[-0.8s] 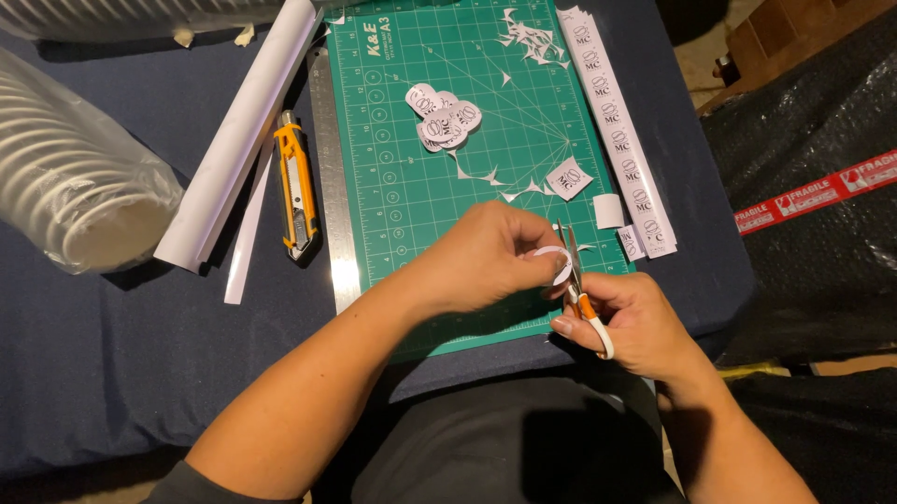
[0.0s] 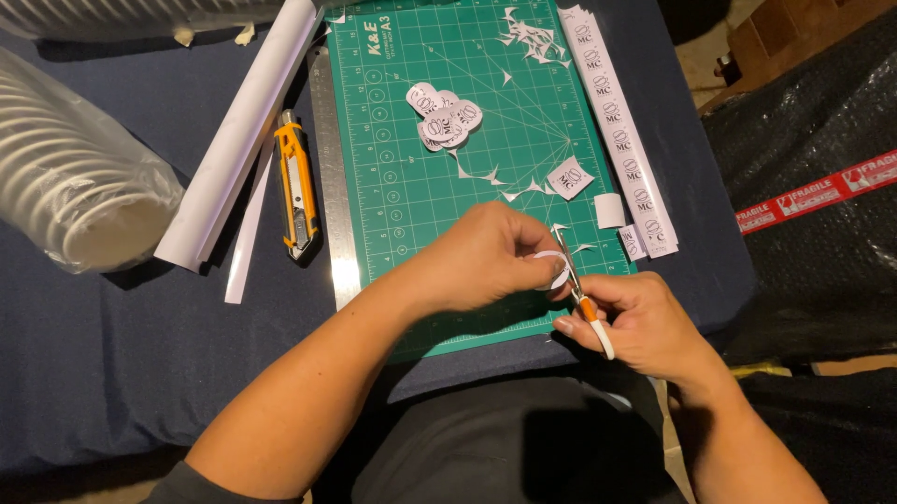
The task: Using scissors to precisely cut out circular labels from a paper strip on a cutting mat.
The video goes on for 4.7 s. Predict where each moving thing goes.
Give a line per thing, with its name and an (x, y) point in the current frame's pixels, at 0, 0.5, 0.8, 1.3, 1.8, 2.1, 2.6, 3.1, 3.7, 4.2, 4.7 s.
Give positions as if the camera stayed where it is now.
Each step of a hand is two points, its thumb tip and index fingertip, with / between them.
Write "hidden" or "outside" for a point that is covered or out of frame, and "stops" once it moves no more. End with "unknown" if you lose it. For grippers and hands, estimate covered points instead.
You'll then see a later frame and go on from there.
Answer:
orange and white scissors: (584, 301) (587, 303) (589, 303) (590, 304) (620, 258) (641, 252) (665, 248) (669, 245) (670, 246) (690, 243) (681, 246)
round white paper label: (555, 267) (554, 271) (553, 271) (552, 273) (537, 227) (452, 156) (377, 122) stops
pile of round printed labels: (444, 116) (444, 116) (444, 116) (444, 116) (444, 116) (444, 116) (444, 116) (448, 111) (402, 85) stops
square printed paper label: (569, 178) (569, 178) (569, 178) (569, 178) (569, 178) (569, 178) (569, 178) (569, 178) (569, 178) (582, 172) (630, 244)
loose white paper trimmings: (514, 189) (514, 189) (514, 189) (514, 189) (514, 189) (514, 189) (545, 215) (519, 200) (527, 195) (524, 190) (520, 185)
left hand: (557, 270)/(556, 284) (552, 274)/(548, 288) (551, 276)/(548, 290) (549, 277)/(549, 292) (536, 219)/(548, 220) (462, 143)/(452, 113) (566, 362)/(562, 264) (444, 147)/(441, 139) (556, 279)/(505, 167) (582, 177)/(560, 163) (633, 263)/(611, 249)
right hand: (561, 327)/(559, 309) (566, 329)/(561, 307) (567, 330)/(562, 308) (568, 329)/(565, 313) (583, 283)/(588, 250) (597, 262)/(604, 238) (625, 255)/(626, 235) (627, 256)/(627, 238) (627, 256)/(629, 234) (651, 240)/(653, 224) (626, 248)/(658, 219)

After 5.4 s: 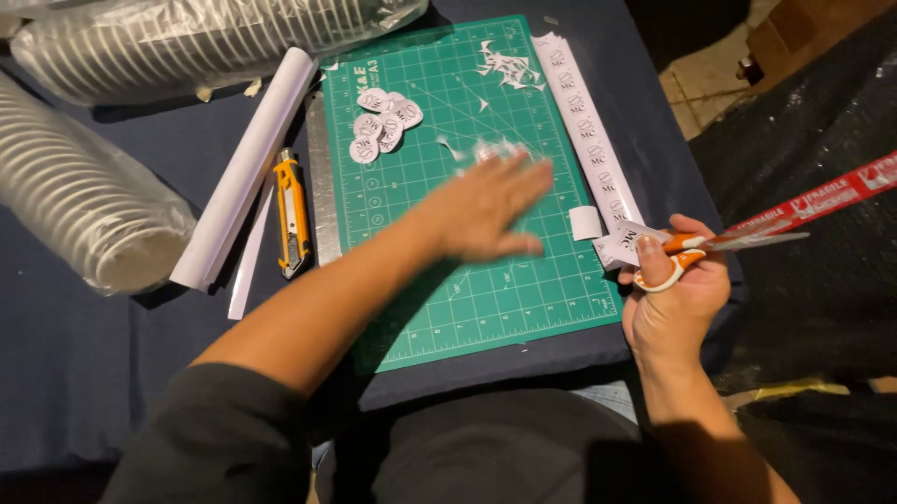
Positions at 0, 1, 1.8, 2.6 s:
orange and white scissors: (691, 248) (674, 247) (588, 190) (497, 211)
square printed paper label: (621, 246) (610, 245) (505, 195) (462, 193)
loose white paper trimmings: (491, 150) (498, 101) (490, 110) (490, 110)
left hand: (550, 249)/(559, 174) (513, 157)/(495, 122) (492, 192)/(496, 186) (468, 182)/(485, 164)
right hand: (646, 237)/(673, 224) (625, 238)/(655, 225) (550, 204)/(573, 176) (470, 238)/(478, 239)

